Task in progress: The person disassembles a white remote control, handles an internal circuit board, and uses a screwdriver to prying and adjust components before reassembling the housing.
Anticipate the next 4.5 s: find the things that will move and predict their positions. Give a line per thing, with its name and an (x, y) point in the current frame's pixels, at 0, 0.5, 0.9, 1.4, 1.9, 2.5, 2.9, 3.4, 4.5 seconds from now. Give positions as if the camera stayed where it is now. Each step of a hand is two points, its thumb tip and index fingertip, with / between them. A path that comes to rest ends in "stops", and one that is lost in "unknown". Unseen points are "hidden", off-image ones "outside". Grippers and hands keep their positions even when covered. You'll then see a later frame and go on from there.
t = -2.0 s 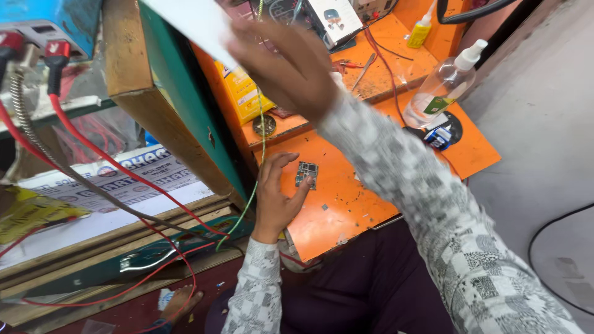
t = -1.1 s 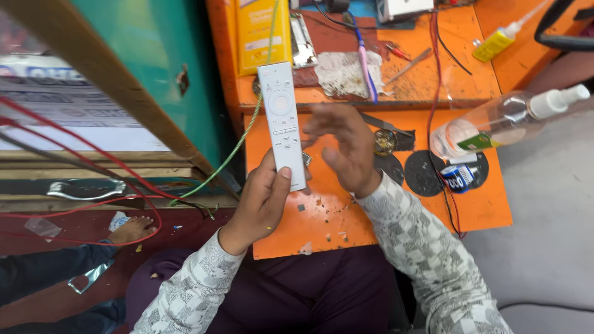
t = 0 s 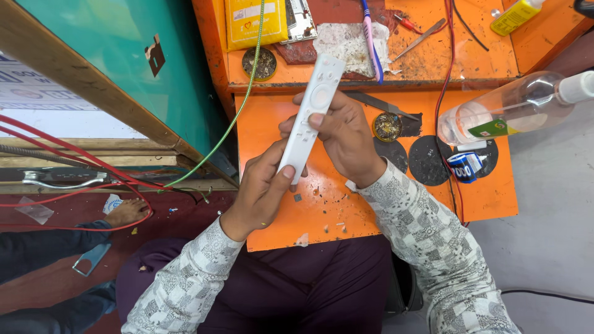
white remote control: (311, 119) (363, 84) (367, 76) (366, 73) (359, 96) (353, 99) (348, 100) (300, 156) (272, 192)
braided metal charging cable with green end: (130, 179) (130, 179) (130, 179) (130, 179) (107, 246) (97, 316) outside (311, 324) (212, 216)
left hand: (292, 166)/(306, 144) (257, 165)/(283, 134) (265, 167)/(284, 140) (296, 254)/(300, 248) (164, 253)/(147, 253) (114, 305)/(117, 295) outside (277, 332)/(304, 304) (116, 216)/(151, 164)
right hand: (314, 116)/(298, 100) (378, 66)/(348, 54) (385, 61)/(359, 50) (380, 55)/(366, 55) (368, 73)/(360, 69) (363, 69)/(353, 72) (350, 75)/(340, 76) (311, 159)/(276, 156) (282, 230)/(263, 215)

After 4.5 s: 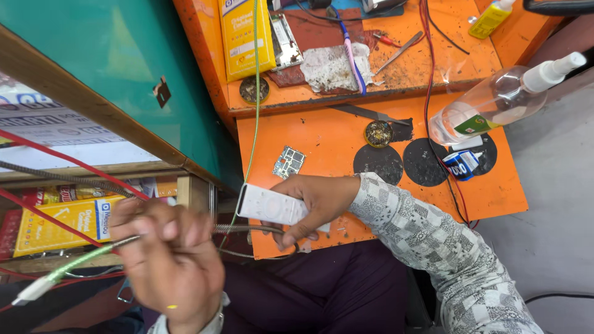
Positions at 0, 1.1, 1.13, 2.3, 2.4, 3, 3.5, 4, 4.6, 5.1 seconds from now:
white remote control: (278, 207) (331, 112) (330, 112) (343, 115) (336, 113) (327, 116) (333, 123) (336, 128) stops
braided metal charging cable with green end: (218, 228) (244, 275) (244, 275) (249, 274) (251, 272) (292, 255) (293, 257) (295, 259) (294, 271) (297, 276)
left hand: (141, 231)/(170, 188) (298, 184)/(304, 190) (298, 185)/(303, 191) (284, 177)/(300, 187) (285, 183)/(307, 187) (297, 194)/(322, 191) (314, 200)/(329, 202) (313, 199)/(327, 198) (316, 190)/(326, 198) (318, 188)/(324, 199)
right hand: (289, 242)/(272, 228) (348, 88)/(320, 106) (348, 89)/(320, 106) (357, 108)/(328, 114) (352, 94)/(324, 100) (341, 92)/(313, 98) (334, 124)/(316, 112) (324, 130)/(322, 113) (329, 125)/(327, 110) (331, 126)/(327, 111)

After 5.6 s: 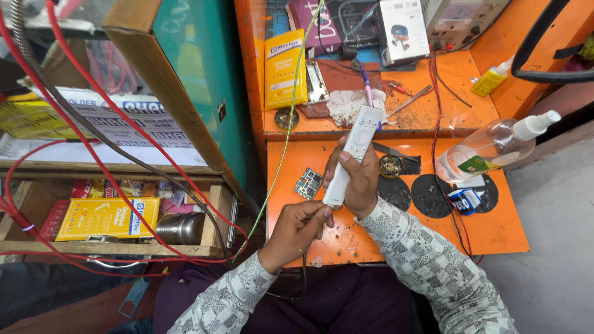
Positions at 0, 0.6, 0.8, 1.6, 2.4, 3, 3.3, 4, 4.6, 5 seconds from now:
white remote control: (353, 156) (354, 151) (348, 151) (350, 158) (350, 156) (337, 153) (338, 154) (330, 151) (313, 148) (312, 147)
braided metal charging cable with green end: (303, 288) (302, 281) (301, 279) (304, 280) (306, 262) (309, 266) (310, 264) (311, 262) stops
left hand: (328, 211)/(339, 212) (323, 214)/(334, 214) (326, 219)/(339, 216) (324, 218)/(334, 219) (323, 225)/(320, 205) (323, 229)/(318, 205) (325, 229)/(321, 205) (323, 218)/(316, 197) (315, 213)/(309, 188) (316, 214)/(310, 190)
right hand: (345, 154)/(343, 143) (345, 150)/(343, 141) (337, 153)/(333, 146) (337, 160)/(335, 152) (356, 151)/(334, 152) (346, 149)/(323, 140) (347, 149)/(322, 141) (332, 160)/(323, 130) (322, 201)/(314, 134) (321, 205)/(312, 136)

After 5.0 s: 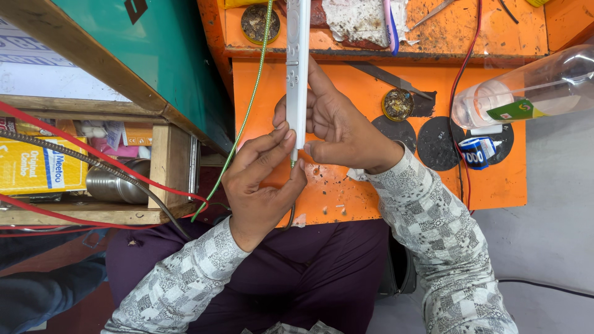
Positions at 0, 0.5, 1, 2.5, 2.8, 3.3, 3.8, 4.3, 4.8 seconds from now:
white remote control: (297, 71) (296, 66) (294, 70) (337, 94) (347, 105) (323, 109) (293, 97) (320, 108) (313, 111)
braided metal charging cable with green end: (291, 221) (291, 221) (289, 221) (285, 222) (294, 191) (284, 228) (292, 226) (285, 232) (284, 233)
left hand: (300, 163)/(293, 134) (299, 164)/(291, 133) (296, 161)/(287, 133) (303, 173)/(303, 158) (305, 176)/(306, 166) (308, 179)/(304, 130) (299, 167)/(286, 115) (303, 175)/(307, 128) (306, 177)/(303, 132)
right hand: (307, 153)/(299, 52) (303, 152)/(297, 49) (296, 151)/(299, 49) (353, 68)/(360, 14) (388, 53)/(374, 26) (328, 99)/(333, 33) (298, 134)/(313, 33) (329, 89)/(340, 36) (305, 122)/(325, 35)

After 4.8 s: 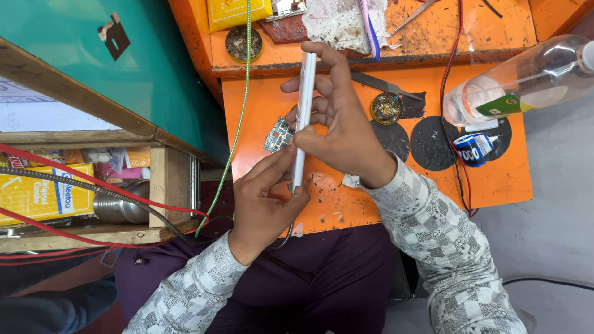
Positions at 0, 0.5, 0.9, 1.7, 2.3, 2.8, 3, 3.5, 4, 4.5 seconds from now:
white remote control: (303, 121) (290, 139) (286, 150) (288, 156) (291, 153) (293, 147) (288, 144) (259, 118) stops
braided metal charging cable with green end: (283, 243) (294, 250) (306, 252) (307, 252) (310, 261) (307, 250) (307, 247) (275, 236) (267, 239) (266, 238)
left hand: (303, 186)/(296, 141) (290, 181)/(281, 126) (297, 192)/(293, 136) (301, 185)/(288, 147) (308, 201)/(292, 141) (304, 183)/(290, 136) (302, 179)/(286, 128) (244, 140)/(272, 120) (221, 136)/(272, 119) (217, 134)/(270, 122)
right hand: (297, 132)/(307, 47) (289, 161)/(285, 67) (284, 178)/(280, 83) (287, 173)/(271, 99) (290, 169)/(274, 96) (288, 168)/(275, 83) (292, 174)/(274, 80) (281, 183)/(278, 166) (272, 191)/(262, 175) (269, 183)/(259, 171)

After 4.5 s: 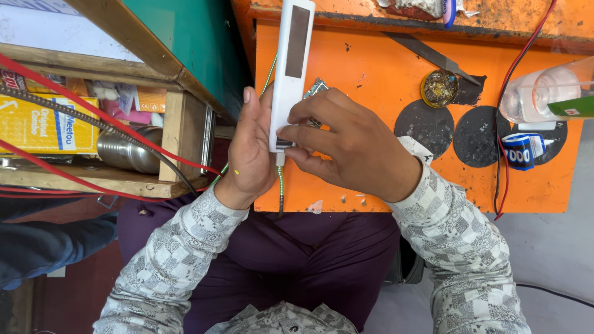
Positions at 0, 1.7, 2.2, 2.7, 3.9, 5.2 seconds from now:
white remote control: (291, 76) (313, 83) stops
metal tweezers: hidden hidden hidden hidden (383, 133) (366, 156)
left hand: (243, 88)/(304, 83) (305, 129)/(311, 84) (292, 153)/(317, 87) (292, 130)/(318, 86) (286, 151)/(312, 87) (280, 144)/(318, 93)

